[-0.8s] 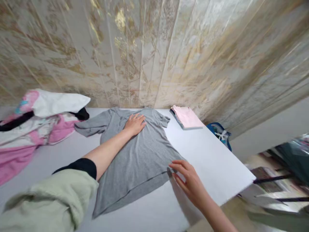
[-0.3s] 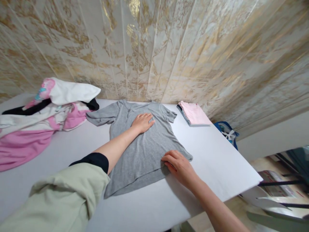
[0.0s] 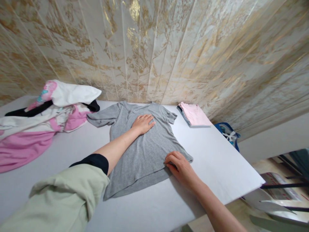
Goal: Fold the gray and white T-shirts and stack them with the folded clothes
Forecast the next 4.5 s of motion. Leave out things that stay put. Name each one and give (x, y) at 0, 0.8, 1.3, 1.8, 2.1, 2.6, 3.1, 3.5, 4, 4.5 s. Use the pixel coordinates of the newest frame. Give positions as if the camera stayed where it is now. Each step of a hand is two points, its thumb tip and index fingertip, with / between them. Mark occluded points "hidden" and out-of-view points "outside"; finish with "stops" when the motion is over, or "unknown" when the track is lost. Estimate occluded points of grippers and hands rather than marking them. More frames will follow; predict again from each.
left hand: (155, 123)/(154, 118) (155, 125)/(156, 119) (136, 178)/(138, 180) (133, 190)/(134, 195) (134, 190)/(134, 192) (129, 189)/(133, 192) (141, 163)/(142, 161) (149, 160)/(147, 147) (167, 161)/(167, 147) (171, 167)/(171, 151)
right hand: (168, 163)/(167, 166) (168, 173)/(162, 169) (164, 168)/(157, 169) (164, 178)/(160, 179) (164, 175)/(160, 177) (170, 169)/(165, 168) (179, 168)/(175, 167) (183, 134)/(181, 130) (184, 119)/(181, 118) unknown

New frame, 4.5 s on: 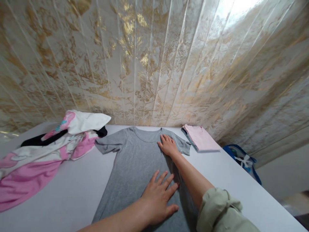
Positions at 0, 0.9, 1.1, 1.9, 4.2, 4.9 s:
gray T-shirt: (143, 169) (143, 169) (143, 169) (143, 169) (161, 167) (138, 188)
left hand: (182, 210)/(180, 185) (182, 213)/(181, 185) (182, 212)/(178, 185) (159, 157)/(159, 150) (154, 217)/(160, 203) (88, 229)/outside

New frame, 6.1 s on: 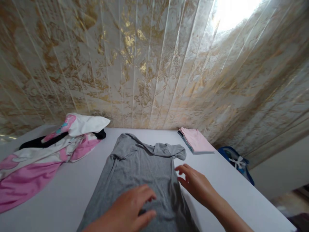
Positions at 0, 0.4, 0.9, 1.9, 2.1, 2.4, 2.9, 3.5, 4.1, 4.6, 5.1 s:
gray T-shirt: (141, 180) (142, 177) (142, 171) (136, 170) (136, 169) (135, 172) (136, 177) (138, 178) (136, 176) stops
left hand: (150, 212)/(153, 205) (140, 177)/(141, 181) (139, 176)/(140, 178) (127, 133)/(126, 131) (122, 131)/(123, 130) (122, 134)/(120, 133) (109, 142)/(104, 141) (93, 148)/(95, 144) (106, 135)/(105, 135) (127, 146)/(124, 140) (134, 142)/(131, 137)
right hand: (180, 179)/(175, 173) (159, 142)/(156, 142) (157, 148)/(157, 142) (155, 148)/(156, 142) (155, 148)/(156, 142) (155, 148)/(156, 142) (155, 149)/(156, 143) (157, 148)/(157, 143) (159, 146)/(159, 143) (158, 148)/(158, 143) (157, 148)/(158, 142)

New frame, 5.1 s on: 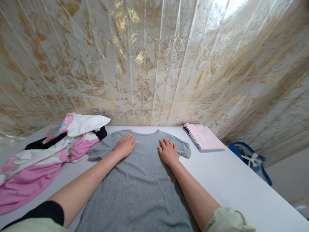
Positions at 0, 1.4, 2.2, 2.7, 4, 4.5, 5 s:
gray T-shirt: (137, 175) (137, 175) (137, 175) (137, 175) (141, 179) (140, 184) (141, 188)
left hand: (134, 142)/(132, 136) (132, 137)/(130, 131) (133, 135)/(129, 130) (158, 144)/(160, 140) outside/(184, 225) outside (94, 207)/(93, 210)
right hand: (159, 148)/(160, 141) (153, 146)/(156, 139) (149, 155)/(150, 145) (191, 205)/(185, 200) (204, 222)/(203, 231) (189, 210)/(180, 204) (187, 208)/(181, 204)

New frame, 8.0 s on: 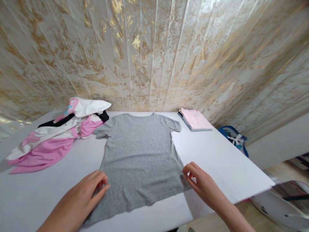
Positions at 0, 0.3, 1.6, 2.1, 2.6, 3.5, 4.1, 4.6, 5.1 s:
left hand: (107, 187)/(103, 189) (106, 208)/(110, 202) unknown
right hand: (187, 176)/(184, 177) (193, 190)/(185, 187) (186, 176)/(188, 179) (184, 171)/(186, 174) (183, 167)/(182, 168) (156, 183)/(152, 183) (168, 193)/(165, 198) (187, 193)/(186, 196) (190, 180)/(190, 184)

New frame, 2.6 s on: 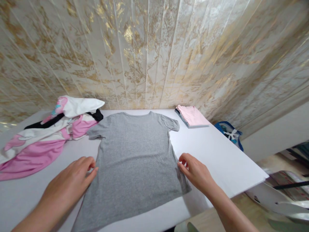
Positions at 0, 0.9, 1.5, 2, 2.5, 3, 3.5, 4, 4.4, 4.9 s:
gray T-shirt: (135, 156) (135, 156) (135, 155) (134, 155) (136, 156) (136, 154) (136, 151) (140, 148) (138, 148) (141, 146)
left hand: (97, 168)/(93, 172) (136, 183)/(140, 180) (135, 211)/(140, 205) (133, 224)/(137, 217) (147, 215)/(149, 212) (161, 147)/(158, 136) (160, 148)/(158, 137) (164, 126)/(163, 121) (164, 126)/(163, 121) (160, 114)/(163, 112)
right hand: (180, 164)/(180, 165) (153, 181)/(149, 182) (165, 192)/(163, 196) (185, 189)/(184, 192) (188, 176)/(188, 180) (177, 129)/(178, 130) (177, 131)/(174, 127) (179, 169)/(171, 164) (182, 124)/(181, 122) (177, 118)/(179, 120)

